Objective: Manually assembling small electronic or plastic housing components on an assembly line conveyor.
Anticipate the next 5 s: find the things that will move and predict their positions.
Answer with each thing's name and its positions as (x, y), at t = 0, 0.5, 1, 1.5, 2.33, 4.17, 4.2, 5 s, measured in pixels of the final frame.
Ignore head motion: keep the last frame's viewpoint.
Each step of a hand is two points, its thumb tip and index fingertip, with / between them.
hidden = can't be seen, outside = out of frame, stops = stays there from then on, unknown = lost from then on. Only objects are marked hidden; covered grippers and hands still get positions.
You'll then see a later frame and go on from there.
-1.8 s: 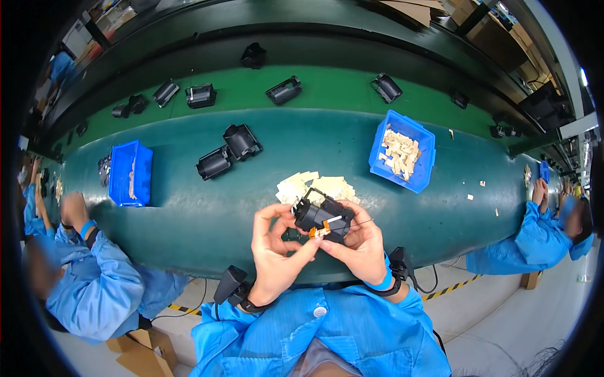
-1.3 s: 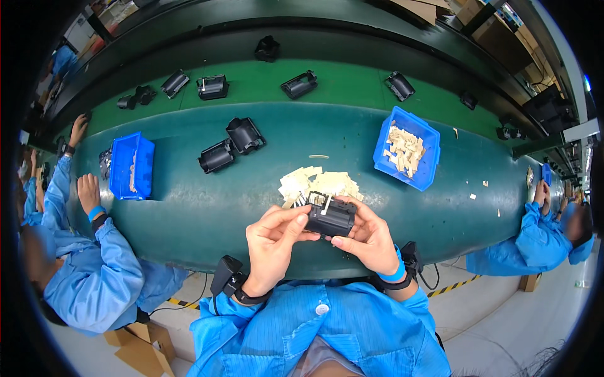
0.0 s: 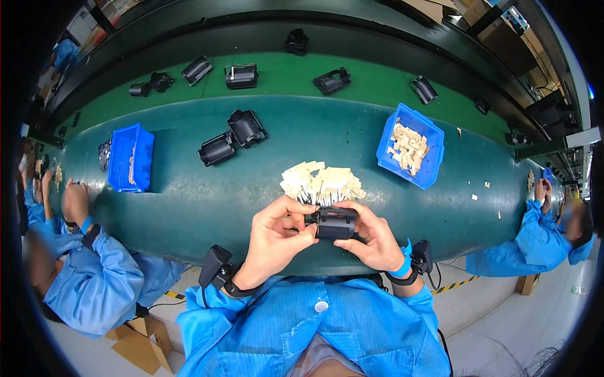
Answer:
black plastic housing: (335, 223) (334, 220) (332, 223) (334, 217) (343, 208) (377, 84) (378, 83) (443, 102)
black plastic housing: (196, 70) (196, 70) (196, 70) (196, 70) (196, 70) (301, 126) (301, 126) (299, 136)
left hand: (315, 230)/(316, 207) (318, 228)/(314, 202) (314, 226)/(314, 202) (315, 221)/(315, 193) (323, 220)/(313, 180) (296, 140)/(295, 113) (296, 139)/(295, 113) (310, 208)/(310, 173)
right hand: (338, 245)/(336, 202) (337, 242)/(337, 200) (338, 245)/(336, 199) (340, 240)/(341, 191) (333, 224)/(341, 180) (375, 100)/(380, 66) (377, 98)/(382, 65) (333, 182)/(330, 176)

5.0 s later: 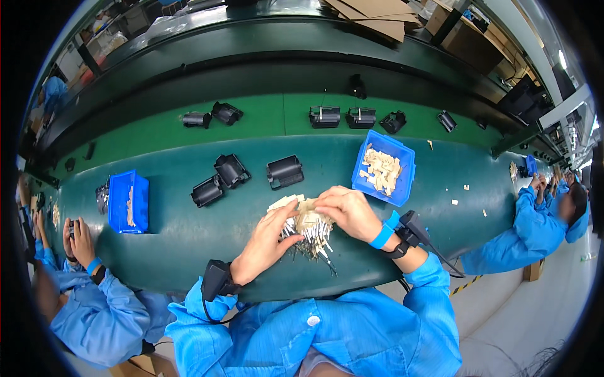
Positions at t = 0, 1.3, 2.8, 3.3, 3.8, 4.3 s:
black plastic housing: (285, 172) (285, 172) (297, 201) (294, 223) (299, 223) (300, 225)
orange flex antenna with wire: hidden (313, 233) (325, 228) (309, 236) stops
left hand: (302, 236)/(298, 204) (306, 236)/(308, 229) (282, 198)/(290, 193) (293, 242)/(287, 210) (302, 247)/(289, 210) (309, 251)/(290, 211)
right hand: (320, 210)/(317, 205) (324, 234)/(324, 226) (329, 235)/(326, 230) (316, 242)/(318, 242) (317, 242)/(322, 242) (317, 245)/(322, 244)

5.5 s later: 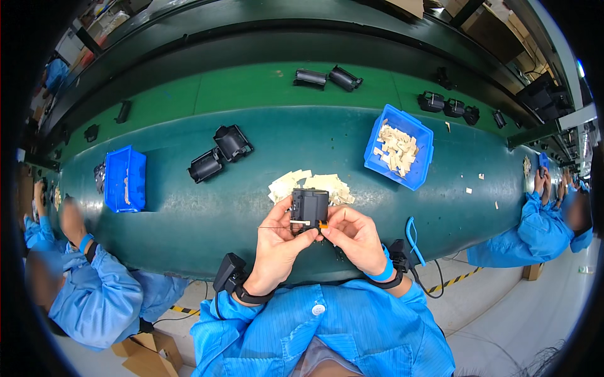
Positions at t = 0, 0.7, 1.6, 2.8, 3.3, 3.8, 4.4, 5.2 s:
black plastic housing: (310, 208) (323, 208) (331, 213) (330, 216) (332, 215) (336, 220) (340, 222) (338, 213)
orange flex antenna with wire: (318, 225) (334, 223) (338, 230) (335, 230) (336, 230) (339, 235) hidden hidden
left hand: (316, 231)/(304, 193) (332, 229)/(321, 190) (336, 232)/(325, 197) (335, 234)/(327, 201) (336, 235)/(329, 201) (339, 240)/(334, 203) (337, 242)/(331, 202) (337, 223)/(336, 204)
right hand: (325, 233)/(329, 231) (344, 225)/(351, 214) (351, 218)/(357, 213) (347, 216)/(349, 213) (349, 215)/(350, 213) (349, 216)/(352, 194) (354, 219)/(347, 201) (356, 221)/(354, 209)

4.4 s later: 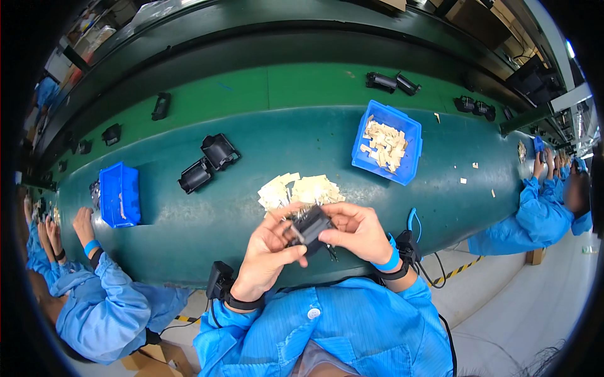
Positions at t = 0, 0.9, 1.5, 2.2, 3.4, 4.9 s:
black plastic housing: (311, 229) (306, 220) (303, 219) (301, 220) (310, 238) (314, 223)
left hand: (307, 251)/(301, 209) (306, 231)/(306, 211) (306, 234)/(301, 209) (309, 238)/(306, 222) (301, 232)/(307, 229) (295, 239)/(289, 204)
right hand: (325, 225)/(318, 206) (327, 228)/(321, 216) (319, 238)/(320, 220) (319, 231)/(321, 223) (386, 197)/(387, 193) (321, 246)/(317, 212)

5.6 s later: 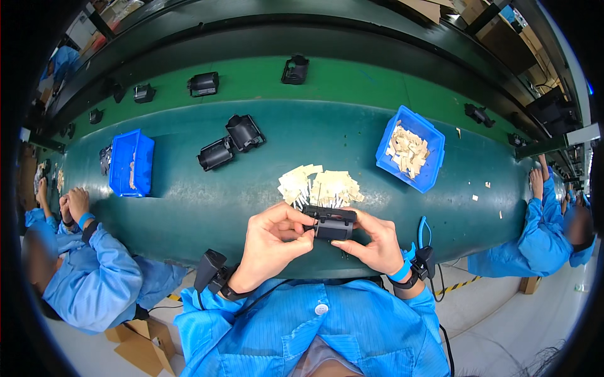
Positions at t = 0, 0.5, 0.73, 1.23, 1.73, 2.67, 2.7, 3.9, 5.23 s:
black plastic housing: (331, 223) (335, 222) (336, 221) (336, 220) (333, 213) (332, 208) (332, 208) (341, 74) (376, 78)
left hand: (313, 237)/(312, 224) (314, 228)/(315, 219) (311, 224)/(314, 211) (313, 225)/(317, 210) (313, 219)/(316, 201) (314, 221)/(311, 194) (314, 221)/(311, 193) (325, 85)/(322, 71) (317, 198)/(317, 187)
right hand: (336, 245)/(340, 210) (336, 245)/(343, 210) (338, 245)/(342, 210) (340, 245)/(341, 208) (338, 236)/(337, 204) (340, 229)/(336, 194) (341, 229)/(338, 192) (350, 190)/(365, 150) (337, 195)/(342, 191)

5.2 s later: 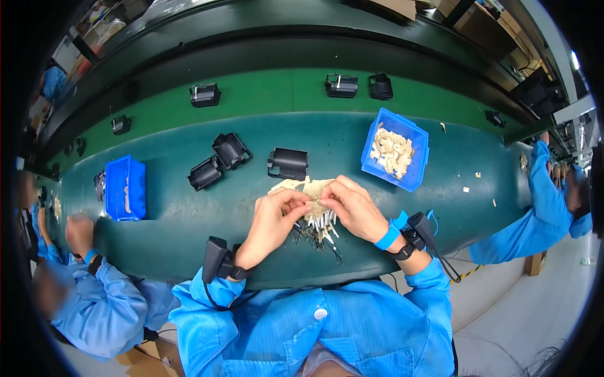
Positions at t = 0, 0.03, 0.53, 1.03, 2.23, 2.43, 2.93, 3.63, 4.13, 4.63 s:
black plastic housing: (288, 163) (288, 163) (288, 163) (288, 163) (280, 157) (279, 152) (300, 210) (301, 215) stops
orange flex antenna with wire: hidden hidden (313, 201) (319, 214) (347, 204) (339, 216) (318, 226) (316, 231) (314, 232) (310, 235)
left hand: (305, 208)/(305, 197) (306, 207)/(305, 198) (303, 206)/(304, 197) (313, 217)/(315, 211) (276, 179)/(285, 160) (274, 162)/(281, 152) (288, 218)/(296, 196) (306, 244)/(295, 200) (306, 243)/(295, 202) (306, 243)/(297, 206)
right hand: (325, 202)/(329, 199) (325, 203)/(329, 198) (327, 209)/(328, 200) (327, 216)/(325, 210) (346, 213)/(343, 210) (335, 221)/(333, 215) (321, 233)/(321, 230) (319, 236)/(319, 234) (316, 238)/(319, 236) (316, 238)/(322, 231)

